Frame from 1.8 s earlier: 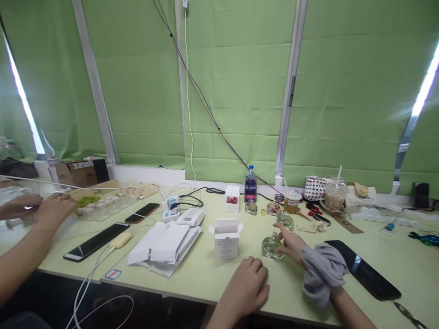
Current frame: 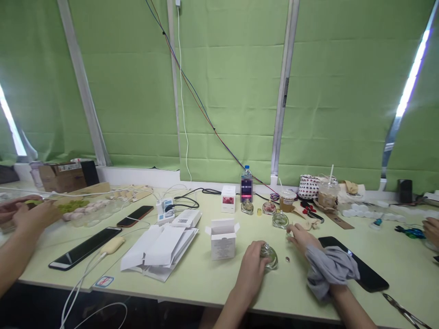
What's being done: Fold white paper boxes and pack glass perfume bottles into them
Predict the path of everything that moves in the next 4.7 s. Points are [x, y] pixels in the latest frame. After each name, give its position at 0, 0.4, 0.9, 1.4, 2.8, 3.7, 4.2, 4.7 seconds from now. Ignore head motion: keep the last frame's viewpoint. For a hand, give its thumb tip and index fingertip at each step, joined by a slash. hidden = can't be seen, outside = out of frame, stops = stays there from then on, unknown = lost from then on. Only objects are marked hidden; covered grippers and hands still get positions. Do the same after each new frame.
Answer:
small silver spray nozzle: [287, 259] [287, 259] [287, 259] hidden hidden hidden [268, 246] [268, 245]
shiny silver perfume cap: [291, 234] [296, 235] [297, 253] hidden hidden hidden hidden hidden
right hand: [289, 241]/[288, 239] [297, 227]/[292, 232] [299, 254]/[293, 252] [287, 256]/[286, 261] [273, 245]/[267, 250] [270, 245]/[268, 248] [275, 237]/[271, 239] [299, 255]/[291, 253]

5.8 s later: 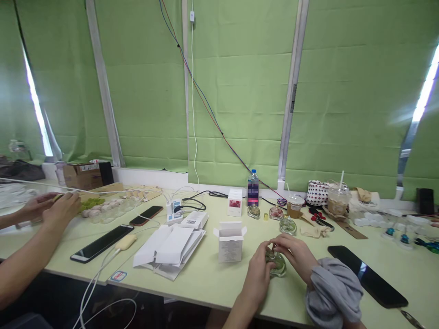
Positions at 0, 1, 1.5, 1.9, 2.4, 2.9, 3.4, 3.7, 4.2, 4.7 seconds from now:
round green glass perfume bottle: [277, 264] [278, 265] [275, 264] [274, 263] [274, 265] [244, 224] [238, 240] [237, 242] [234, 244] hidden
white paper perfume box: [230, 246] [230, 246] [230, 246] [230, 246] [230, 246] [234, 246] [239, 255] [239, 257] [239, 258] [239, 253]
shiny silver perfume cap: [274, 248] hidden hidden hidden hidden [256, 219] [247, 235] hidden hidden hidden
left hand: [270, 268]/[274, 244] [269, 269]/[273, 249] [269, 273]/[270, 252] [267, 274]/[269, 256] [248, 261]/[245, 250] [237, 242]/[218, 229] [240, 253]/[225, 233] [239, 249]/[230, 238] [239, 249]/[231, 231] [238, 247]/[227, 232]

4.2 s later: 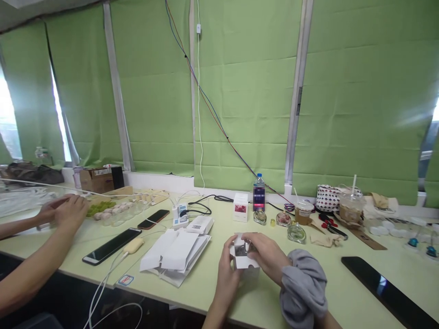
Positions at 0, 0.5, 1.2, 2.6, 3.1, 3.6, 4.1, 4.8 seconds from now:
left hand: [246, 256]/[237, 237] [244, 254]/[233, 238] [241, 256]/[234, 247] [242, 256]/[234, 248] [244, 255]/[236, 247] [236, 243]/[232, 246] [236, 244]/[229, 242] [236, 244]/[243, 246]
right hand: [257, 254]/[242, 244] [248, 251]/[243, 251] [262, 245]/[254, 244] [249, 259]/[246, 253] [256, 239]/[256, 241] [256, 238]/[255, 238] [255, 239]/[258, 231] [253, 239]/[255, 226]

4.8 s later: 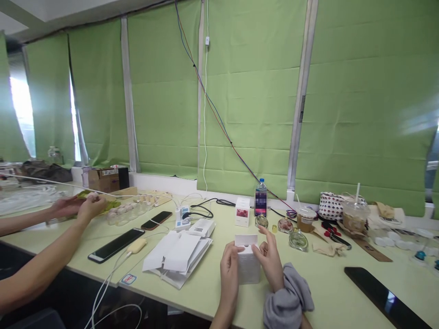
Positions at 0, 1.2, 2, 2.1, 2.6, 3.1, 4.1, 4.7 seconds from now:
white paper perfume box: [248, 264] [247, 265] [248, 266] [248, 266] [250, 265] [254, 265] [260, 268] [252, 242]
left hand: [237, 247]/[244, 250] [235, 247]/[237, 246] [241, 247]/[240, 243] [240, 248]/[243, 245] [239, 245]/[244, 248] [250, 273]/[253, 267] [248, 289]/[250, 261] [247, 242]/[246, 235]
right hand: [254, 243]/[257, 230] [251, 247]/[243, 248] [250, 249]/[244, 247] [250, 249]/[244, 246] [252, 247]/[245, 250] [262, 242]/[258, 243] [266, 258]/[253, 251] [273, 262]/[273, 248]

